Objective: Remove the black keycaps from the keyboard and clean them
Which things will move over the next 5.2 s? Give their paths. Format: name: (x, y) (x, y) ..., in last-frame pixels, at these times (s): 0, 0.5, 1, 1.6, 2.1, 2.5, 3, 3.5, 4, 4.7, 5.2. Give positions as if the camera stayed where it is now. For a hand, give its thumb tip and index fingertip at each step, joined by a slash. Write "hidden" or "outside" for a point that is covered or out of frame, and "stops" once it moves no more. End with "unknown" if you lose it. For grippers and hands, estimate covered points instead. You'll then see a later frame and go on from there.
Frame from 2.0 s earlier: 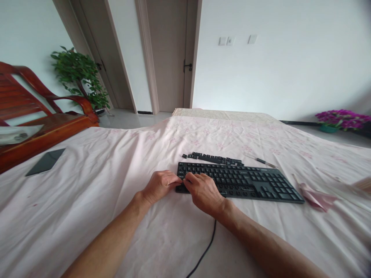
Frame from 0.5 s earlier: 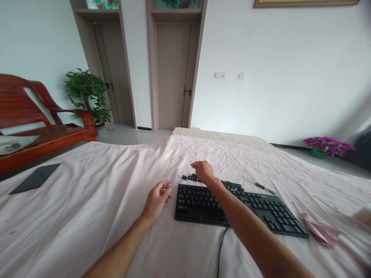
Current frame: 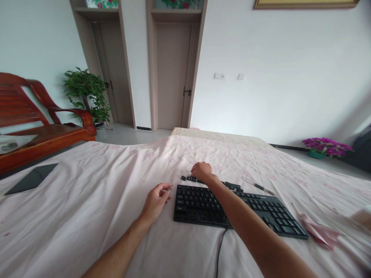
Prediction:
right hand: (193, 175)/(192, 172) (192, 172)/(192, 171) (194, 172)/(192, 172) (196, 207)/(192, 204) (193, 212)/(191, 211) (195, 211)/(193, 212) (194, 212)/(191, 209) (191, 213)/(189, 211) (191, 213)/(191, 215) (198, 220)/(189, 213) (207, 196)/(197, 189)

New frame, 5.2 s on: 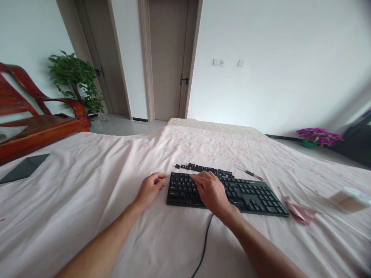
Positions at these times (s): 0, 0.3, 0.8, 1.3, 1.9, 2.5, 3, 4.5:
black keycap: (190, 164) hidden hidden hidden (187, 165) (187, 194) (187, 196) hidden
right hand: (198, 181)/(190, 176) (197, 163)/(194, 163) (193, 161)/(192, 162) (191, 162)/(191, 163) (188, 165)/(187, 163) (188, 195)/(187, 194) (188, 197)/(189, 199) (197, 162)/(196, 161)

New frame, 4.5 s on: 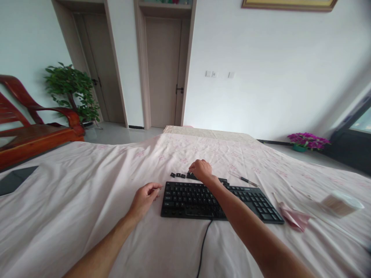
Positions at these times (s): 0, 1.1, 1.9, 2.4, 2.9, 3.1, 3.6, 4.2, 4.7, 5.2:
black keycap: hidden hidden (187, 198) (187, 205) stops
right hand: (192, 170)/(191, 169) (189, 170)/(190, 169) (189, 200)/(186, 197) (188, 207)/(190, 211) (189, 209)/(190, 213) (196, 214)/(187, 209) (194, 204)/(188, 202) (196, 171)/(194, 172) (192, 170)/(192, 169) (190, 170)/(190, 169)

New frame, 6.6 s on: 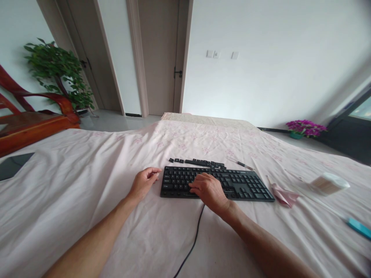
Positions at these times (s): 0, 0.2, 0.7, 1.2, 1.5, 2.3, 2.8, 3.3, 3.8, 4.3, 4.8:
black keycap: (195, 161) (195, 161) (195, 161) (195, 161) hidden hidden (194, 173) (196, 186) stops
right hand: (191, 189)/(192, 191) (191, 190)/(194, 194) (200, 194)/(190, 191) (206, 159)/(201, 157) (199, 157)/(197, 157) (193, 158)/(193, 156) (196, 174)/(194, 172) (197, 190)/(198, 190) (203, 190)/(199, 191) (201, 190)/(199, 193) (199, 193)/(197, 198)

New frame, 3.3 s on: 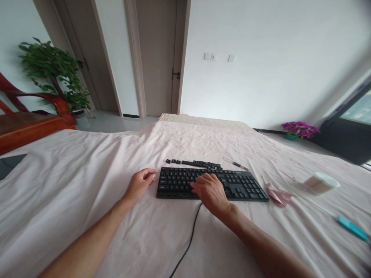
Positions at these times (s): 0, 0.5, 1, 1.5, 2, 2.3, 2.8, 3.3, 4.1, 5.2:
black keycap: (195, 162) (195, 162) (195, 162) (195, 162) (195, 162) (195, 162) (195, 162) (195, 162) hidden (197, 176)
left hand: (156, 175)/(158, 172) (156, 175)/(158, 172) (155, 175)/(158, 172) (155, 175)/(158, 172) (156, 175)/(157, 173) (155, 175)/(158, 173) (155, 175)/(158, 172) (155, 175)/(158, 172) (155, 175)/(158, 172) (161, 166)/(164, 167)
right hand: (193, 190)/(194, 191) (198, 191)/(195, 192) (197, 190)/(195, 194) (195, 194)/(193, 199) (197, 191)/(194, 193) (197, 190)/(194, 193) (197, 197)/(192, 200) (206, 166)/(201, 163) (194, 158)/(194, 157) (199, 176)/(197, 176)

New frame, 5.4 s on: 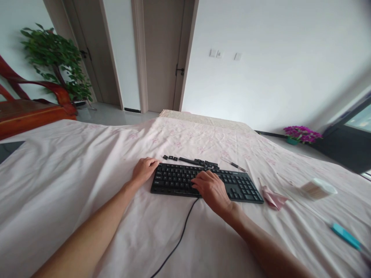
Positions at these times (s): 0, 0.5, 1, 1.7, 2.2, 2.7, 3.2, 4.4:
black keycap: (197, 161) (197, 161) (197, 161) hidden hidden hidden (198, 180) (196, 187)
right hand: (194, 185)/(192, 184) (195, 188)/(194, 189) (199, 194)/(193, 193) (204, 161)/(200, 159) (197, 158)/(196, 158) (195, 157)/(194, 157) (200, 180)/(197, 178) (202, 192)/(196, 187)

